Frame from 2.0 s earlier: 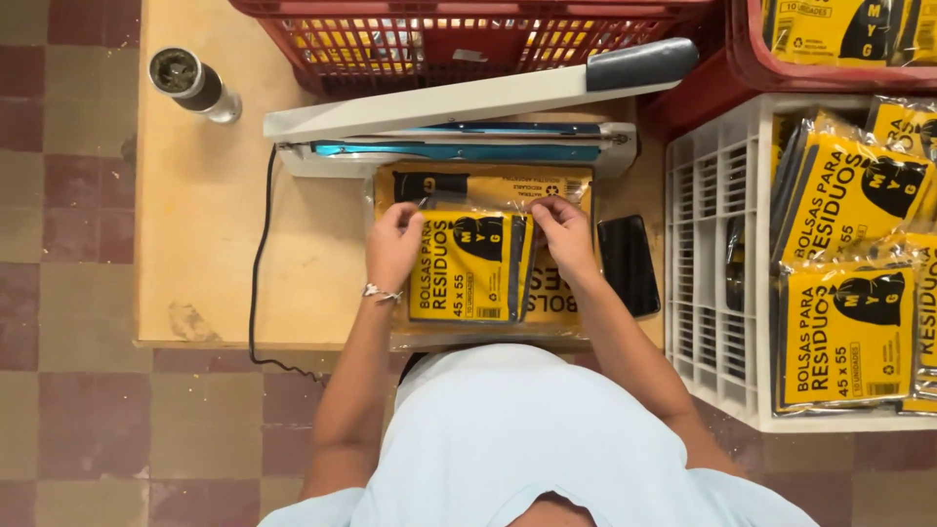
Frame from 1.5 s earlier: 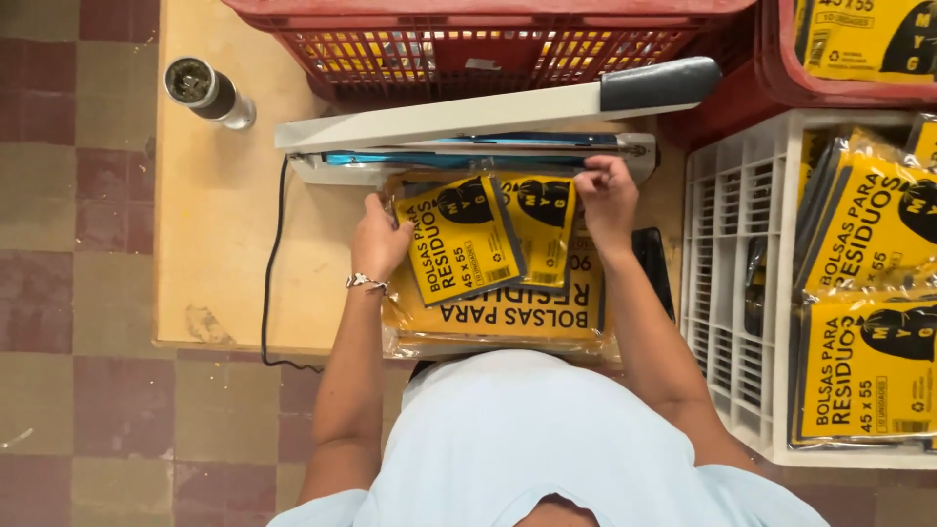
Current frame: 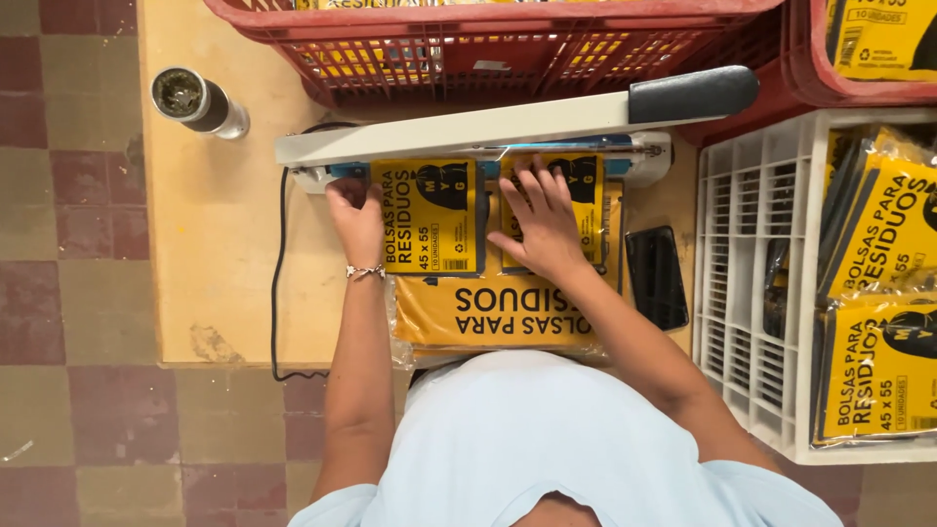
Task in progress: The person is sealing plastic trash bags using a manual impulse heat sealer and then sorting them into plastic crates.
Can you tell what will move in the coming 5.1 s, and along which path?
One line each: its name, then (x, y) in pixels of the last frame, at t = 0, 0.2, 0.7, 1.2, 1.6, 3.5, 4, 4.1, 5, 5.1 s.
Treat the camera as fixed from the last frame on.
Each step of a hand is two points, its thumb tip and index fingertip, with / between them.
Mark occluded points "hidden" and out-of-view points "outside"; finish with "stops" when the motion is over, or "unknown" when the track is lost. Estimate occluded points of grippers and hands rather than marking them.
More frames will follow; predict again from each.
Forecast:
white impulse heat sealer arm with black grip: (515, 123) (515, 123) (515, 123) (487, 142) (477, 145) hidden hidden hidden (517, 127) (517, 127)
right hand: (485, 235)/(501, 180) (481, 225)/(495, 171) (500, 189)/(492, 164) (561, 129)/(571, 122) (541, 116)/(556, 111) unknown

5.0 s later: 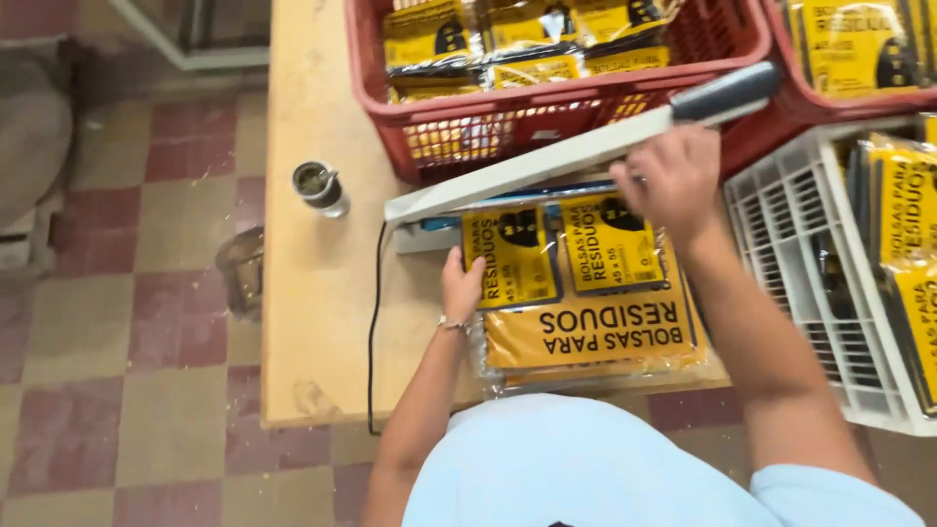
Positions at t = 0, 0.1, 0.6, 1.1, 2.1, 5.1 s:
small yellow trash bag pack: (511, 255) (513, 253) (543, 274) (836, 276) hidden hidden
small yellow trash bag pack: (611, 240) (612, 238) (552, 278) (778, 281) hidden hidden
stack of yellow trash bag packs: hidden hidden hidden hidden (519, 11) (399, 5)
left hand: (488, 256)/(470, 244) (487, 260)/(484, 247) (516, 280)/(510, 251) (765, 280)/(754, 254) (630, 304)/(625, 287) unknown
right hand: (615, 159)/(632, 158) (622, 198)/(647, 194) (598, 269)/(600, 257) (902, 302)/(907, 268) outside (409, 29)/(392, 22)

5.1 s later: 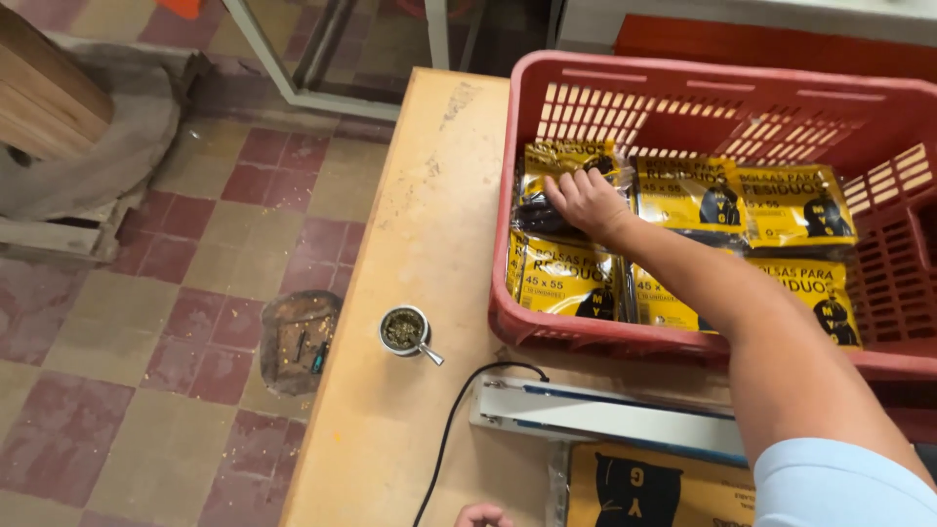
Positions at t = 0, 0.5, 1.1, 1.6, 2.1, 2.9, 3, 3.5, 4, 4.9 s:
white impulse heat sealer arm with black grip: (666, 425) (666, 425) (666, 425) (666, 425) (666, 425) (666, 425) (666, 425) (806, 463) (694, 426) (768, 438)
stack of yellow trash bag packs: (571, 183) (640, 168) outside outside outside stops
right hand: (562, 192)/(545, 180) (644, 171)/(631, 154) outside outside outside/(566, 469) (750, 468)/(760, 464) (747, 461)/(762, 458) (847, 485)/(826, 484) (733, 429)/(736, 410) (800, 512)/(810, 510)

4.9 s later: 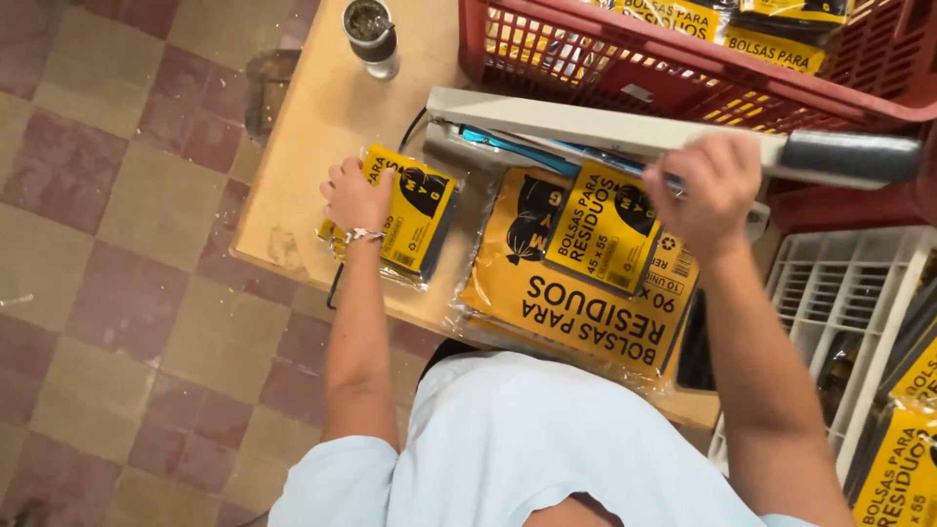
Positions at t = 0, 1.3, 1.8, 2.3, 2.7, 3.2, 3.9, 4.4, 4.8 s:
white impulse heat sealer arm with black grip: (666, 136) (666, 136) (666, 136) (666, 136) (666, 136) (666, 136) (623, 153) (604, 156) (617, 153)
small yellow trash bag pack: (605, 228) (635, 250) (636, 244) (643, 235) (645, 234) (644, 237) stops
small yellow trash bag pack: (398, 208) (549, 243) (542, 222) (526, 203) stops
left hand: (389, 169)/(360, 168) (534, 179)/(526, 179) (518, 197)/(502, 198) (498, 168)/(489, 165) (502, 171)/(491, 167) (502, 169)/(491, 166) (624, 287)/(632, 235) (621, 290)/(634, 245) (531, 201)/(507, 172)
right hand: (650, 161)/(662, 173) (685, 234)/(709, 222) (689, 229)/(712, 216) (681, 219)/(718, 202) (586, 253)/(625, 203) (587, 255)/(628, 208) (681, 148)/(700, 159) (663, 155)/(675, 154) (670, 154)/(688, 150)

